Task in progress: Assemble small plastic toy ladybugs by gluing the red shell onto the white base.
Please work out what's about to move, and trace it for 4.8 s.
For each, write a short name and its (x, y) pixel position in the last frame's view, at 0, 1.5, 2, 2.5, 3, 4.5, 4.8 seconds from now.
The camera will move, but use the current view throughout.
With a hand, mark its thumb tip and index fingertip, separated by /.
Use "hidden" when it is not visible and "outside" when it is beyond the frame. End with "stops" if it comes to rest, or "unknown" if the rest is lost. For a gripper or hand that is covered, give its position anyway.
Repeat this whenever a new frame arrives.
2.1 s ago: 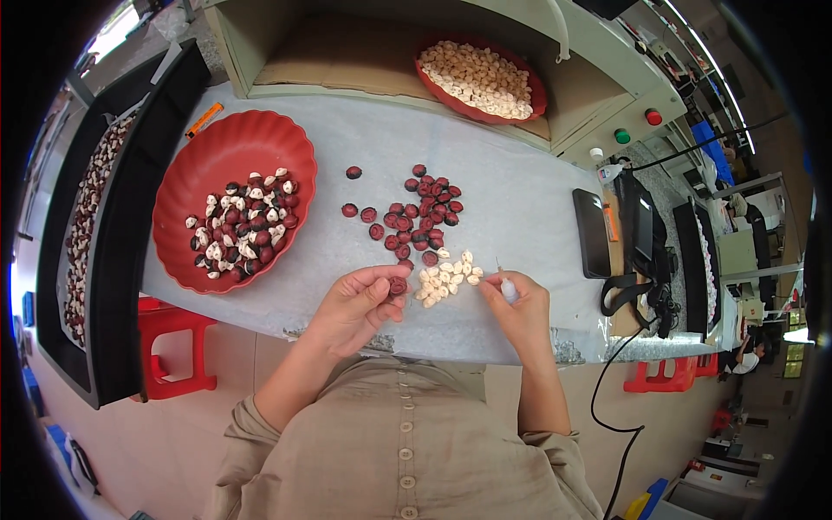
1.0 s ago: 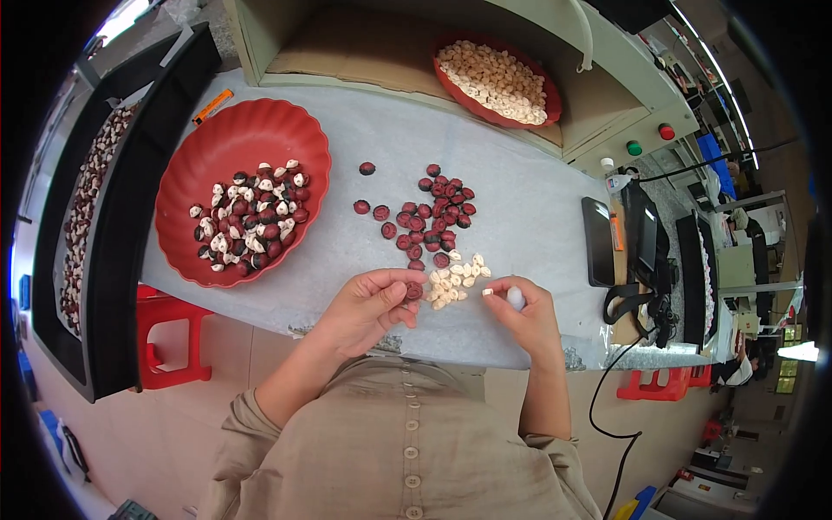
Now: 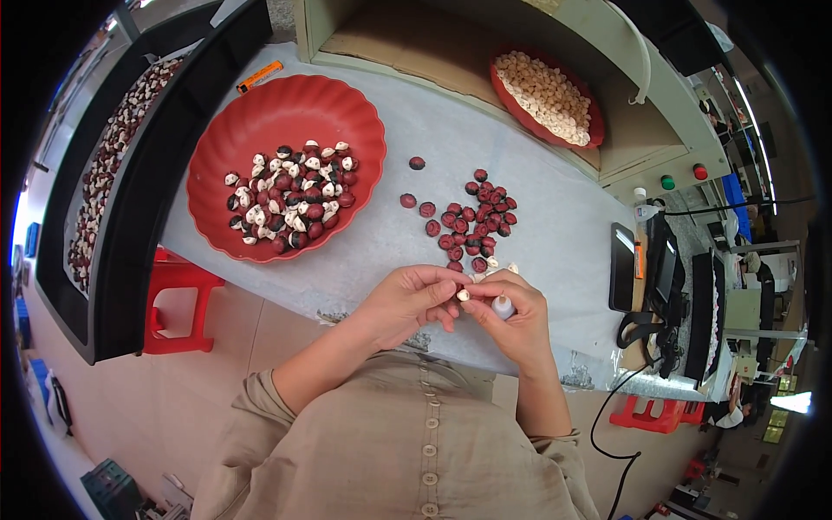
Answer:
translucent glue bottle: (502, 307) (545, 319) (540, 307) (545, 301) (523, 309) (509, 321) (508, 322)
red ladybug shell: (455, 268) (455, 268) (458, 269) (439, 264) (438, 279) (437, 290) (436, 289)
left hand: (449, 282)/(468, 283) (309, 226)/(316, 206) (457, 279)/(459, 265) (438, 271)/(447, 261) (422, 274)/(442, 260) (423, 278)/(444, 274) (423, 278)/(444, 274)
right hand: (470, 303)/(471, 288) (527, 307)/(530, 297) (539, 299)/(544, 282) (548, 301)/(548, 281) (518, 314)/(539, 292) (495, 322)/(520, 302) (492, 324)/(518, 304)

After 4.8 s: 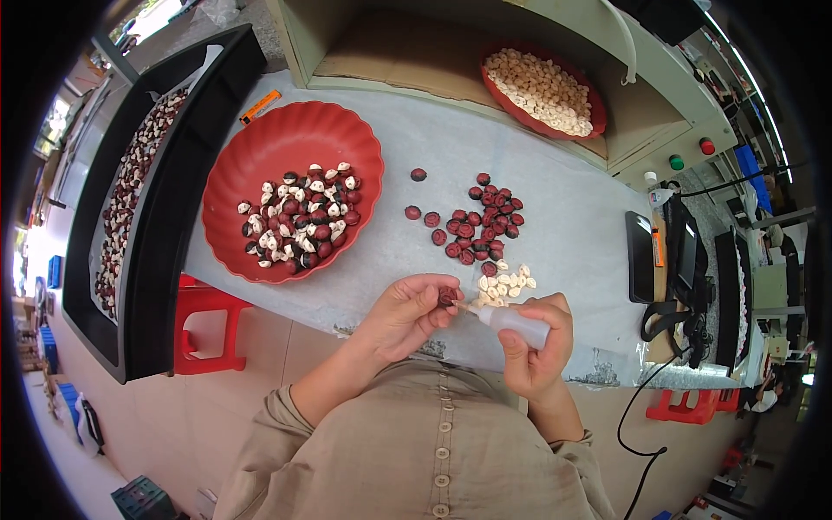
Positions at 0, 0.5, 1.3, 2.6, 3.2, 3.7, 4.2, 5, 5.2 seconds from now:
translucent glue bottle: (515, 325) (511, 330) (517, 330) (518, 324) (511, 332) (513, 331) (558, 306) (555, 284) (548, 292)
right hand: (500, 327)/(523, 306) (492, 333)/(519, 311) (500, 332)/(525, 311) (505, 323)/(526, 304) (489, 334)/(518, 315) (493, 333)/(523, 311) (551, 310)/(568, 289) (541, 280)/(548, 277) (534, 290)/(539, 280)

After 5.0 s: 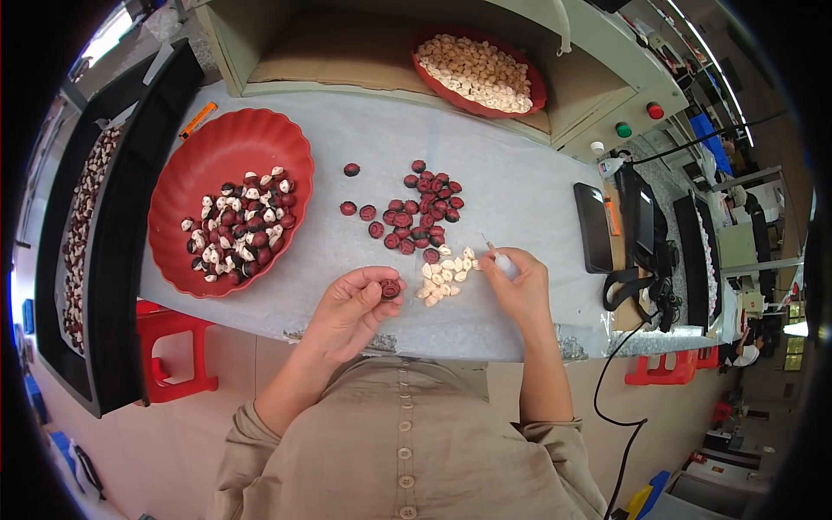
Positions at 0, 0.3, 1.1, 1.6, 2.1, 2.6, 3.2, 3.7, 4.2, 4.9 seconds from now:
translucent glue bottle: (504, 264) (498, 272) (525, 268) (507, 277) (486, 283) (446, 288) (444, 292) (513, 287) (514, 287) (506, 286)
red ladybug shell: (389, 289) (391, 290) (392, 293) (398, 292) (404, 290) (406, 289) (406, 293) (419, 292) (367, 281) hidden
white ladybug base: (477, 265) (476, 263) (490, 277) (486, 277) (456, 286) (411, 290) (409, 293) (387, 290) (364, 287) hidden
right hand: (490, 261)/(497, 258) (483, 272)/(487, 261) (508, 269)/(510, 266) (491, 282)/(495, 270) (458, 296)/(461, 278) (421, 298)/(420, 282) (416, 302)/(419, 286) (486, 293)/(500, 282) (489, 293)/(500, 283) (511, 273)/(506, 268)

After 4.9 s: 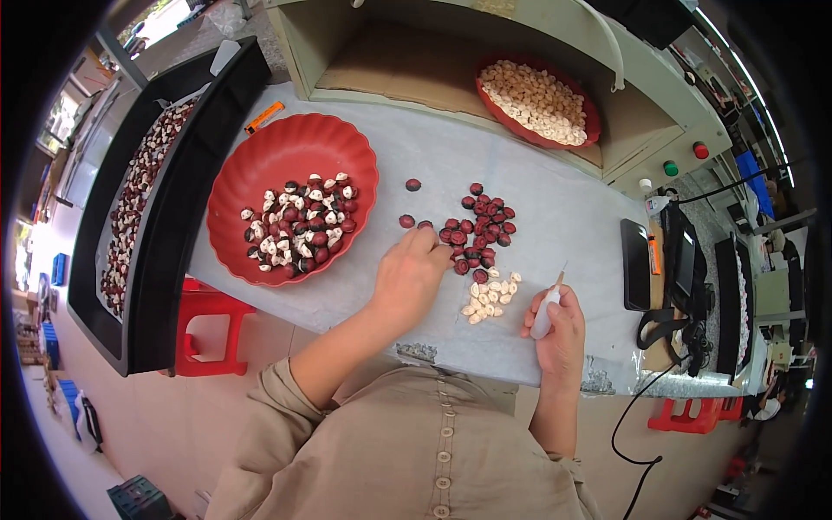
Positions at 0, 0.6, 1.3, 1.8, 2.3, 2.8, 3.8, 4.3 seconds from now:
translucent glue bottle: (546, 312) (546, 308) (508, 325) (504, 326) (502, 328) (501, 336) stops
red ladybug shell: (446, 252) (442, 303) (432, 302) stops
left hand: (443, 263)/(444, 252) (434, 298)/(450, 287) (418, 300)/(437, 287) (414, 303)/(435, 290) stops
right hand: (553, 300)/(549, 295) (538, 316)/(550, 292) (495, 333)/(512, 310) (490, 332)/(507, 309) (482, 333)/(506, 310) (477, 339)/(507, 315) stops

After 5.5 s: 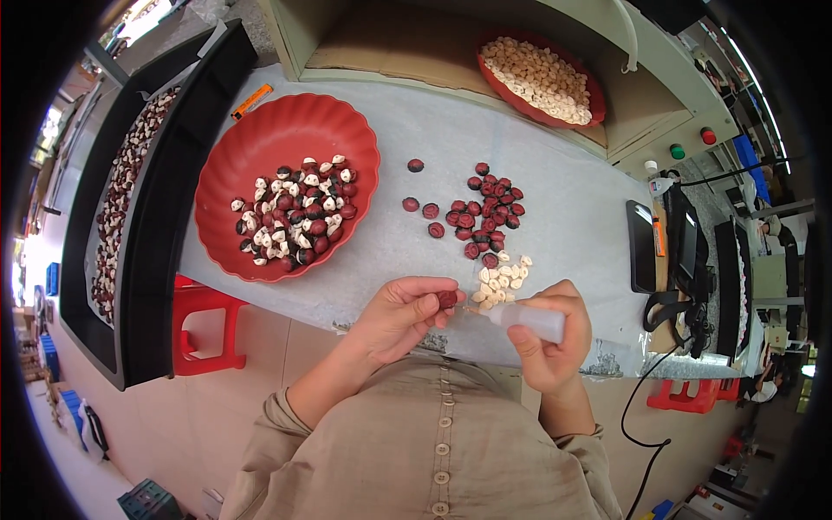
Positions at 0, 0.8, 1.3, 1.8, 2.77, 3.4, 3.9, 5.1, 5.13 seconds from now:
translucent glue bottle: (530, 321) (540, 306) (545, 314) (540, 313) (545, 303) (522, 304) (501, 313) (532, 311) (532, 311)
white ladybug base: hidden (512, 294) (519, 302) (518, 304) (520, 305) (483, 305) (461, 309) (441, 298) (441, 299)
right hand: (508, 325)/(534, 301) (516, 302)/(523, 291) (527, 309)/(532, 299) (523, 309)/(533, 296) (526, 308)/(530, 299) (484, 315)/(491, 301) (468, 317)/(470, 303) (496, 314)/(510, 310) (497, 314)/(511, 309)

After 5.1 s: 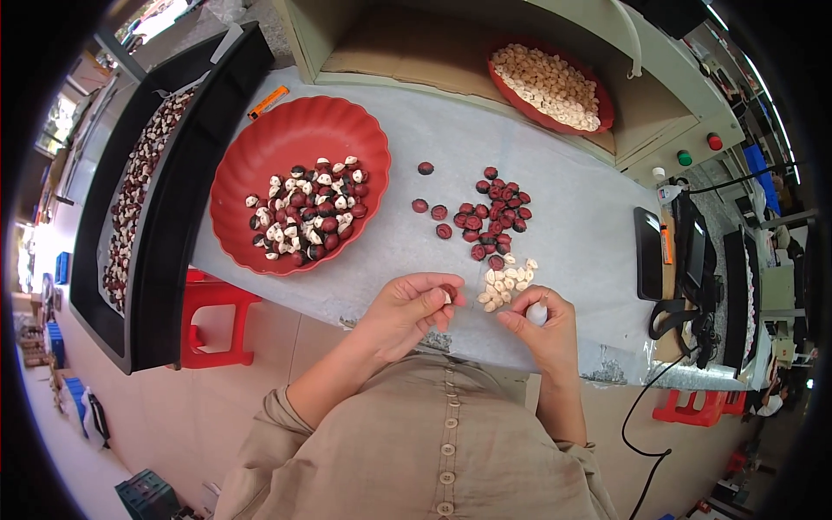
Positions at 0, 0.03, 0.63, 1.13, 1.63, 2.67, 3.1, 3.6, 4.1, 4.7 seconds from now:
translucent glue bottle: (536, 313) (536, 313) (546, 318) (543, 313) (541, 300) (538, 319) (529, 317) (526, 319) (528, 327) (523, 328)
red ladybug shell: (449, 291) (449, 292) (376, 261) hidden hidden hidden hidden hidden hidden hidden
white ladybug base: (446, 298) (446, 299) (376, 269) hidden hidden hidden hidden hidden hidden hidden
red ladybug shell: (443, 231) (443, 231) (443, 231) (443, 231) (462, 286) (453, 292) stops
left hand: (441, 291)/(456, 284) (441, 292)/(456, 285) (378, 275)/(384, 254) (418, 241)/(421, 221) (456, 280)/(467, 270) (436, 289)/(457, 277) stops
right hand: (501, 316)/(515, 312) (502, 315)/(515, 311) (512, 318)/(525, 315) (515, 313)/(527, 304) (545, 306)/(544, 284) (525, 324)/(545, 301) (511, 324)/(535, 301) (508, 325)/(533, 302) (504, 332)/(532, 307) (496, 333)/(529, 306)

